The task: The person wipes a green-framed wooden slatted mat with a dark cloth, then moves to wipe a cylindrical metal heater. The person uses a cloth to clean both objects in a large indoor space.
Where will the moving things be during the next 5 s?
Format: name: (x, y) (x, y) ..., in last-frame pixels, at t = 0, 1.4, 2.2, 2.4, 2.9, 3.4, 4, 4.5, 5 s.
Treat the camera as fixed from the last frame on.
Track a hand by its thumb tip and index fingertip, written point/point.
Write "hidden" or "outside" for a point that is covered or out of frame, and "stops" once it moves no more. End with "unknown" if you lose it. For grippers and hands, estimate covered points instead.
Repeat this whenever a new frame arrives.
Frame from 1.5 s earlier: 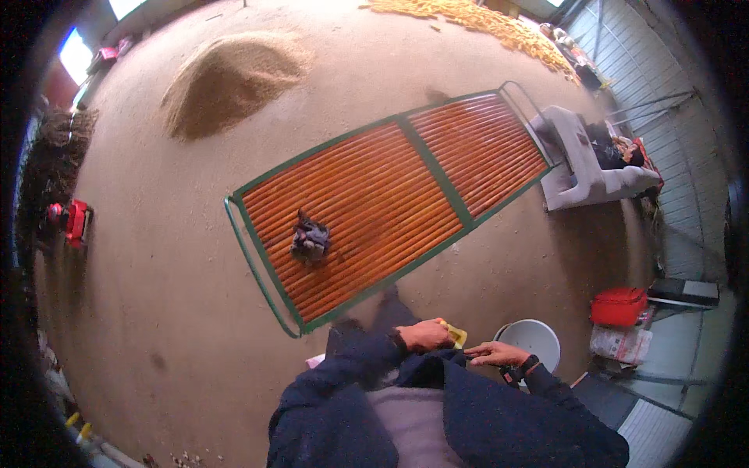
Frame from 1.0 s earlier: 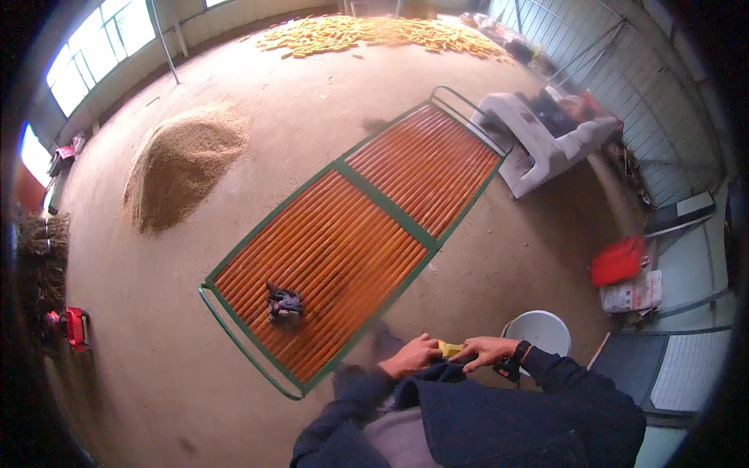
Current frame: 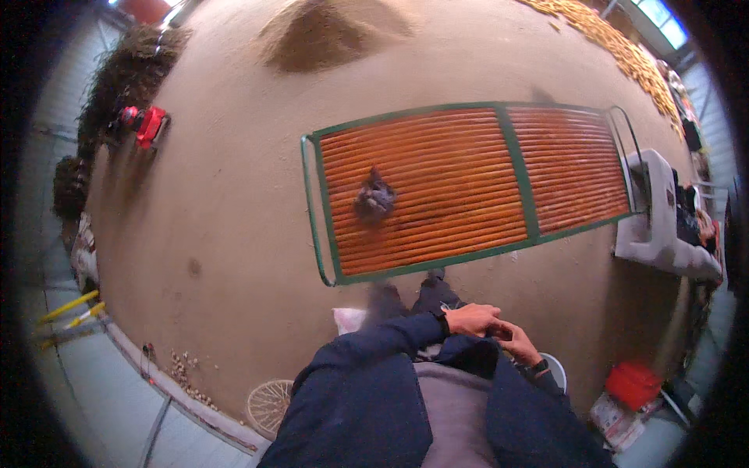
dark gray and brown cloth: (374, 198) (374, 198) (379, 195) (377, 198) (382, 211) (410, 211) (500, 207) (567, 192) (615, 193)
left hand: (487, 335)/(501, 327) (444, 264)/(445, 259) (385, 202)/(358, 195) (378, 203)/(358, 194) (376, 207)/(366, 203) (394, 209)/(396, 197) (494, 207)/(488, 196) (558, 193)/(557, 188) (612, 184)/(605, 184)
right hand: (492, 345)/(487, 324) (523, 316)/(524, 315) (506, 341)/(505, 342) (496, 342)/(494, 342) (485, 339)/(483, 338) (505, 337)/(502, 335) (555, 338)/(554, 334) (597, 305)/(596, 301) (626, 279)/(624, 275)

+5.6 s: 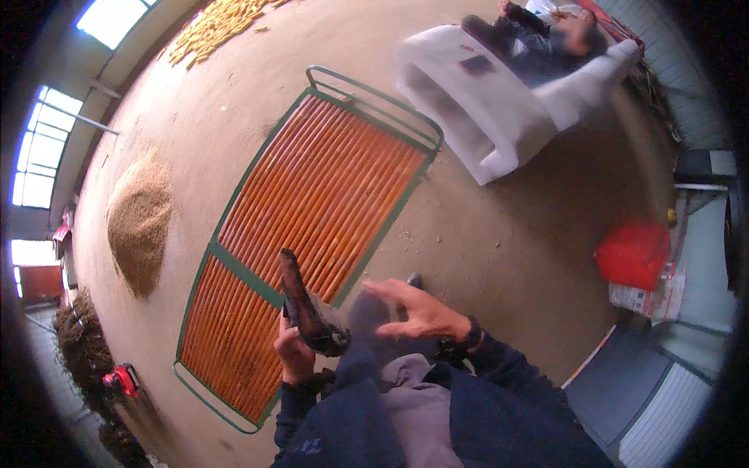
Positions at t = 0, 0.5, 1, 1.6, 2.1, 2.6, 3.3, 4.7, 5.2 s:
dark gray and brown cloth: (310, 314) (340, 223) (345, 186) (390, 151) (388, 138) (386, 136) (396, 106) (391, 113) (358, 98)
left hand: (307, 333)/(297, 299) (343, 250)/(336, 228) (347, 206)/(338, 195) (382, 170)/(375, 171) (375, 159)/(372, 159) (367, 157)/(368, 155) (379, 133)/(381, 133) (367, 163)/(358, 158) (317, 188)/(297, 188)
right hand: (380, 333)/(368, 284) (353, 275)/(347, 217) (361, 213)/(351, 180) (408, 147)/(387, 149) (398, 136)/(390, 138) (398, 131)/(392, 129) (409, 92)/(406, 92) (391, 115)/(388, 98) (354, 94)/(353, 83)

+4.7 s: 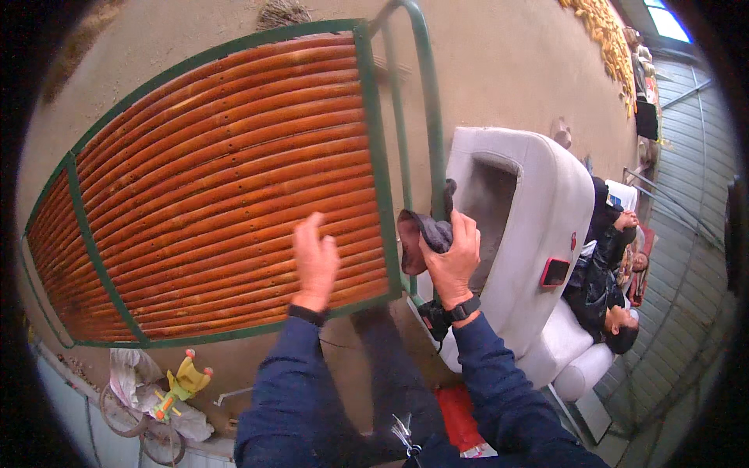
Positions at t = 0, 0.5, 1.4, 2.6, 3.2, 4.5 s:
dark gray and brown cloth: (426, 234) (418, 151) (404, 33) (417, 125) (398, 32) (420, 167)
left hand: (323, 237)/(318, 216) (234, 186)/(206, 168) stops
right hand: (424, 236)/(451, 209) (422, 139)/(444, 119) outside (427, 112)/(447, 83) outside (425, 154)/(446, 132)

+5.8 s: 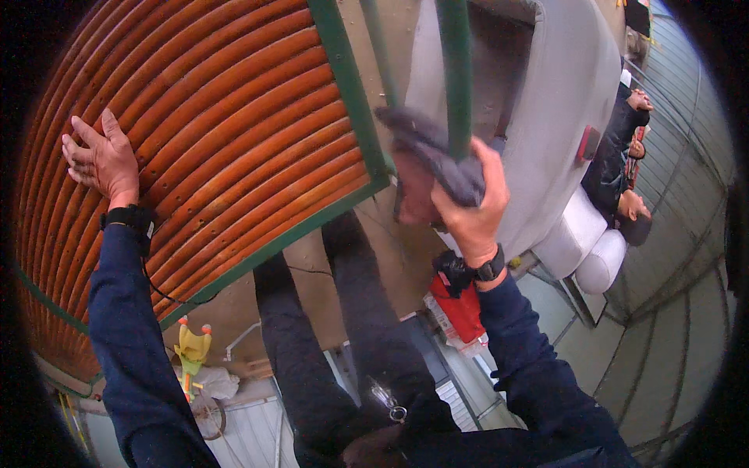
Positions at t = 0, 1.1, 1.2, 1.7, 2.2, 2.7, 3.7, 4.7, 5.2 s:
dark gray and brown cloth: (431, 166) (400, 179) (400, 180) (412, 193) (423, 210) (456, 205) outside hidden hidden
right hand: (441, 182)/(468, 139) (400, 199)/(424, 176) (400, 199)/(422, 175) (419, 217)/(429, 186) (439, 228)/(442, 195) (463, 223)/(480, 186) outside unknown

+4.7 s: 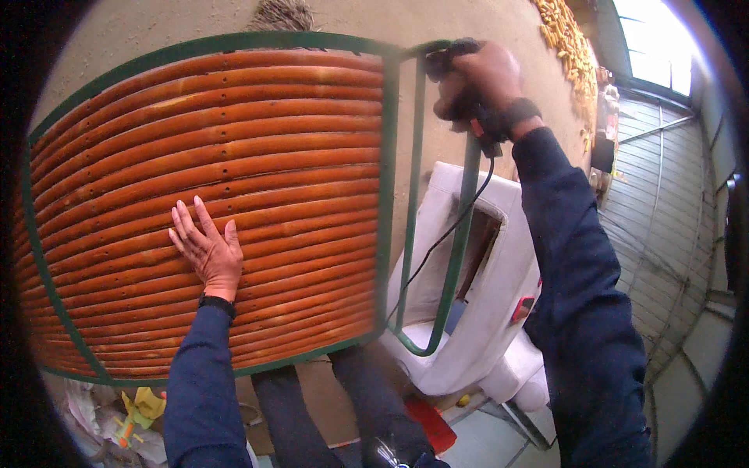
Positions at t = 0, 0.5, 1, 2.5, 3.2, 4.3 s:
dark gray and brown cloth: (454, 80) (444, 63) (446, 59) (427, 83) (410, 220) (401, 300)
right hand: (457, 60)/(468, 56) (438, 43)/(447, 45) (435, 39)/(441, 40) (415, 62)/(409, 62) (407, 213)/(409, 213) (397, 298)/(398, 287)

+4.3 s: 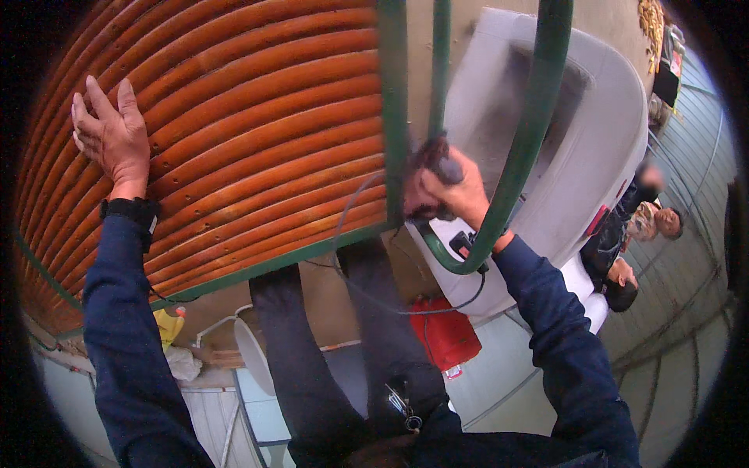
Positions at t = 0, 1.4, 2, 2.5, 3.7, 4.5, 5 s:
dark gray and brown cloth: (429, 178) (429, 168) (435, 97) outside outside (430, 69) (424, 151)
right hand: (423, 175)/(426, 158) (422, 166)/(424, 148) (429, 91)/(430, 78) outside outside (425, 44)/(437, 41) (423, 138)/(423, 126)

